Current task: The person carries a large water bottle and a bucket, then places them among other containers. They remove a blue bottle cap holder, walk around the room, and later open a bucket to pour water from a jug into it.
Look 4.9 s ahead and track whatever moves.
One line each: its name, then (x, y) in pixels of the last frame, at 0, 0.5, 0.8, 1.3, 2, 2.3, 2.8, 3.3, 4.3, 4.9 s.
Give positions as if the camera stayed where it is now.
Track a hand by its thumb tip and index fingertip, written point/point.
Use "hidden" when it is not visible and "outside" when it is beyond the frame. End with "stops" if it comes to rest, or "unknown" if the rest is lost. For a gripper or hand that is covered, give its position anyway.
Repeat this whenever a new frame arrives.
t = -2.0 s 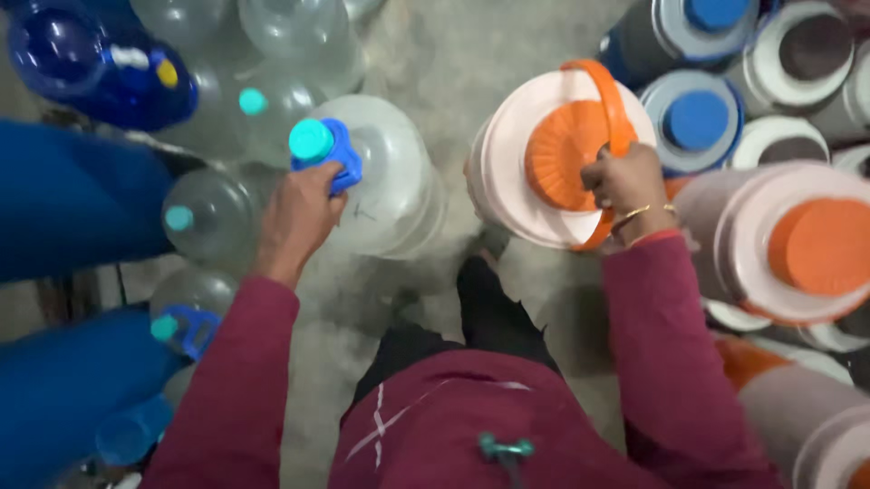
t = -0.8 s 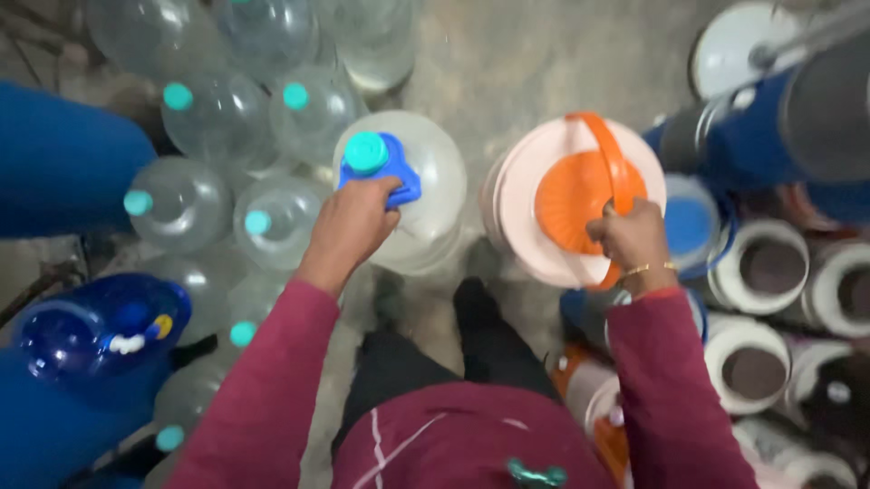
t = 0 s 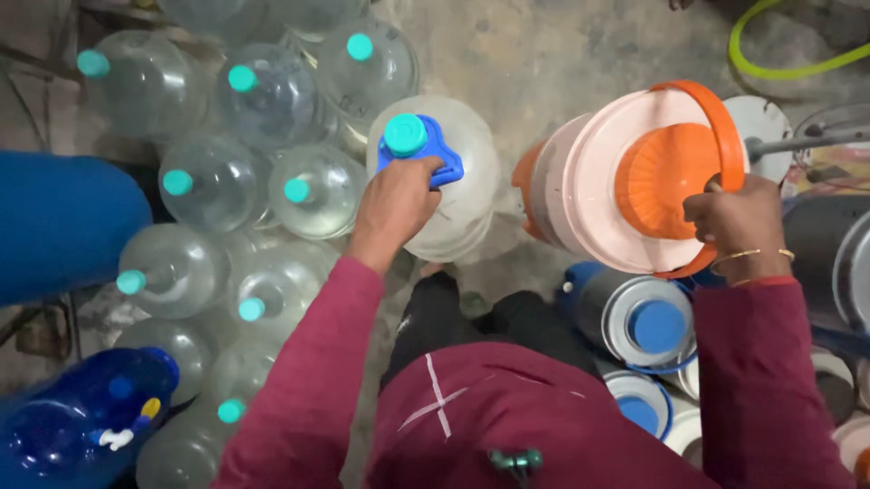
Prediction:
large clear water bottle with teal cap: (435, 174) (488, 50) outside outside outside outside outside outside outside outside
blue plastic bottle carrying handle: (423, 152) (466, 20) outside outside outside outside outside outside outside outside
pink insulated water jug with orange lid and handle: (631, 185) (692, 44) outside outside outside outside outside outside outside outside
left hand: (430, 190)/(441, 165) (476, 63)/(485, 34) outside outside outside outside outside outside outside outside
right hand: (689, 204)/(705, 198) (715, 62)/(734, 57) (724, 10)/outside outside outside outside outside outside outside outside

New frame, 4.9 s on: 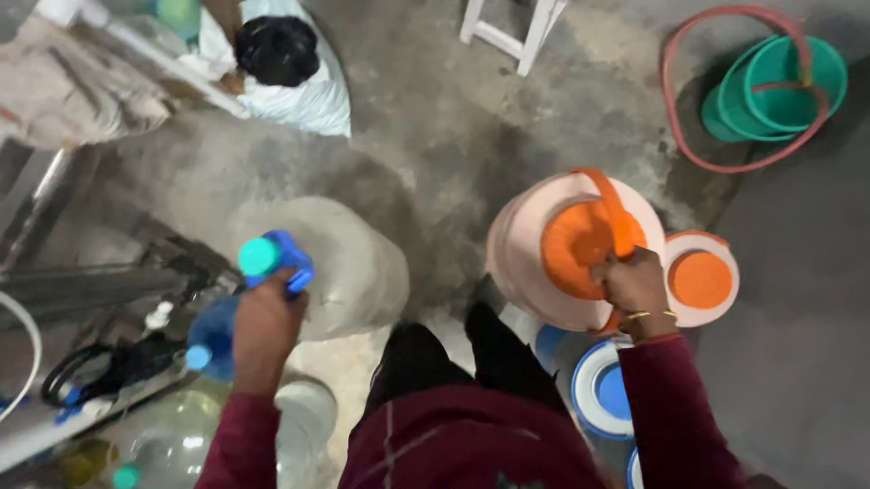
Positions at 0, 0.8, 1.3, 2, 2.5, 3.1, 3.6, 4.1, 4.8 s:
large clear water bottle with teal cap: (330, 266) (392, 128) (513, 69) (637, 49) (655, 14) outside outside outside outside
blue plastic bottle carrying handle: (283, 264) (361, 111) (490, 40) (617, 8) outside outside outside outside outside
pink insulated water jug with orange lid and handle: (576, 253) (657, 189) (793, 252) (834, 286) (825, 254) (846, 222) (846, 222) (846, 222) hidden
left hand: (302, 290)/(294, 270) (371, 140)/(374, 124) (474, 77)/(486, 62) (596, 34)/(607, 25) (612, 20)/(627, 24) outside outside outside outside
right hand: (596, 268)/(603, 269) (686, 228)/(697, 233) (818, 311)/(833, 323) (864, 335)/outside outside (757, 225)/(794, 247) outside outside outside

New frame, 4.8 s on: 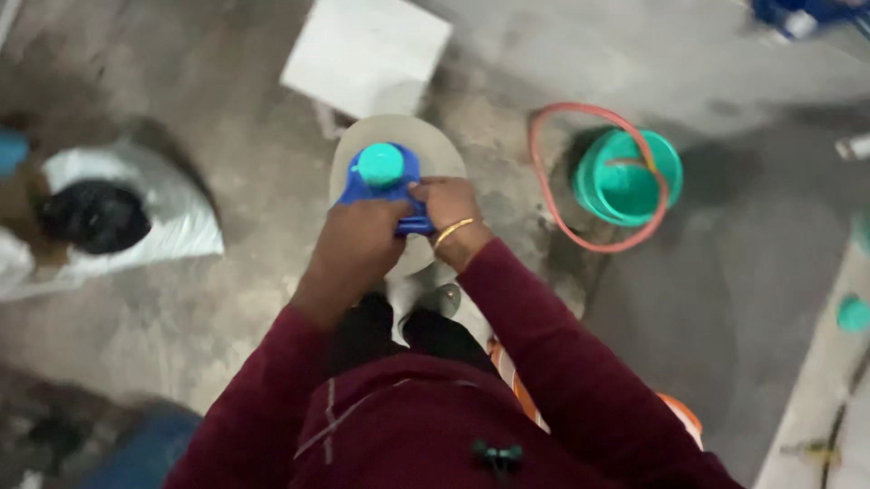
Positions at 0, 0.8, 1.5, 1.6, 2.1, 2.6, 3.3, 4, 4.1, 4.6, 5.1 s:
large clear water bottle with teal cap: (397, 183) (201, 226) (176, 333) (181, 341) (187, 370) (142, 399) (141, 372) stops
blue plastic bottle carrying handle: (386, 189) (182, 250) (160, 350) (165, 357) (181, 382) (134, 404) (145, 381) (126, 393) (121, 394) (146, 374) (112, 392)
left hand: (401, 229)/(408, 220) (202, 275)/(204, 261) (176, 366)/(147, 372) (156, 390)/(140, 404) (193, 394)/(200, 387) (147, 417)/(146, 413) (158, 399)/(160, 395) (144, 404)/(146, 396) (140, 407)/(143, 398) (168, 376)/(169, 376) (136, 394)/(137, 395)
right hand: (412, 184)/(408, 185) (216, 219)/(219, 226) (174, 317)/(175, 318) (182, 318)/(183, 319) (161, 372)/(167, 372) (121, 390)/(130, 393) (147, 355)/(155, 354) (118, 369)/(132, 365) (119, 371)/(130, 368) (140, 354)/(143, 354) (105, 372)/(111, 371)

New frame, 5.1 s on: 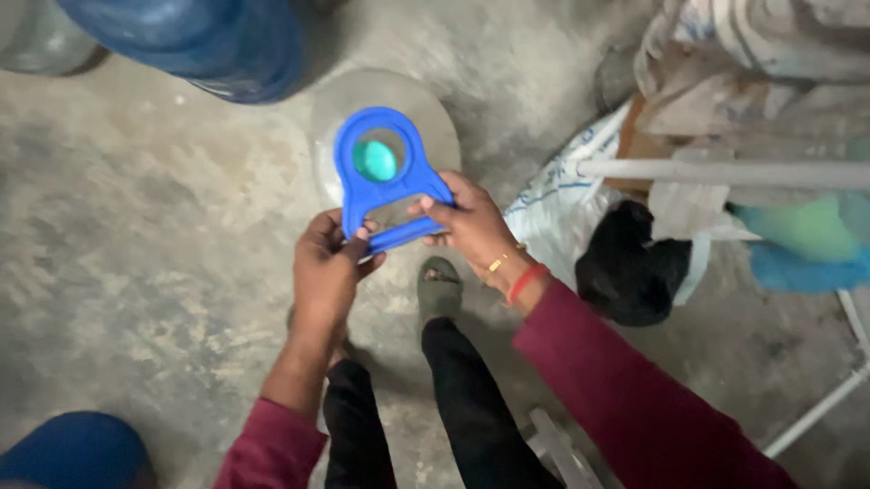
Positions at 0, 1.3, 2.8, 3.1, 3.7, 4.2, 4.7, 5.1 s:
blue plastic bottle carrying handle: (386, 181) outside hidden hidden hidden hidden hidden hidden
left hand: (364, 227)/(361, 215) outside unknown
right hand: (425, 199)/(418, 185) outside unknown

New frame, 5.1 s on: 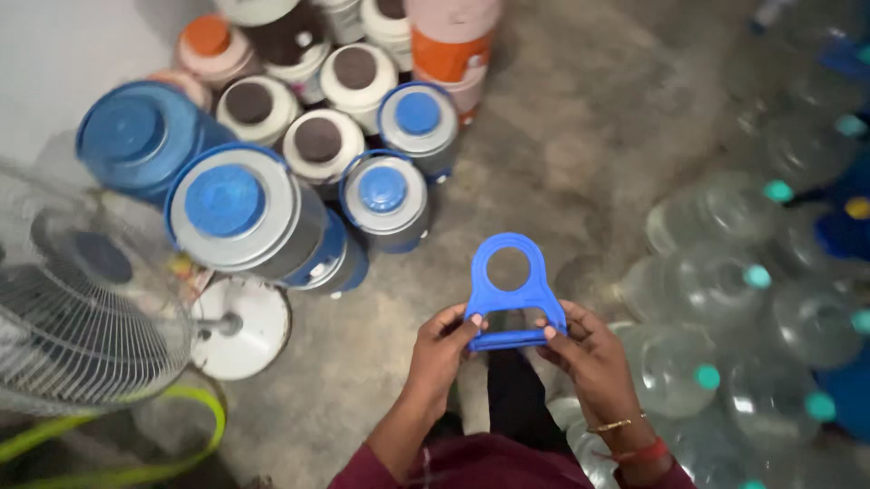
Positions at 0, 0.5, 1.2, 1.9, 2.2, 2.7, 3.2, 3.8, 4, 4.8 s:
blue plastic bottle carrying handle: (513, 292) (416, 208) (225, 233) (212, 419) outside outside outside outside outside outside
left hand: (478, 316)/(483, 311) (405, 251)/(410, 249) (223, 249)/(240, 238) (220, 450)/(231, 428) outside outside outside outside outside outside
right hand: (553, 332)/(554, 306) (445, 270)/(425, 243) (302, 253)/(275, 262) (280, 364)/(228, 381) outside outside outside outside outside outside

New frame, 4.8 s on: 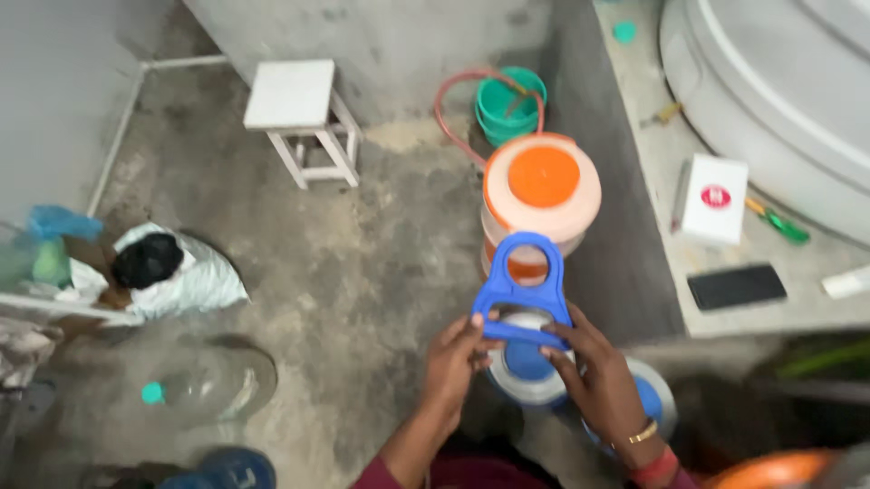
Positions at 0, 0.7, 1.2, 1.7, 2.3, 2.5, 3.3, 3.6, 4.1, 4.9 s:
blue plastic bottle carrying handle: (525, 291) (446, 146) (511, 49) (644, 11) (643, 15) (643, 15) (643, 15) hidden hidden hidden
left hand: (477, 318)/(495, 319) (411, 185)/(430, 192) (438, 102)/(454, 122) (447, 89)/(450, 112) (486, 28)/(488, 48) (493, 29)/(508, 24) (397, 146)/(430, 156) (315, 226)/(346, 243) (219, 318)/(225, 357) outside
right hand: (548, 354)/(550, 329) (462, 196)/(467, 179) (514, 108)/(527, 94) (639, 47)/(649, 44) (576, 99)/(593, 90) (529, 122)/(546, 121) (387, 176)/(400, 181) (309, 245)/(323, 254) (223, 336)/(230, 358) outside

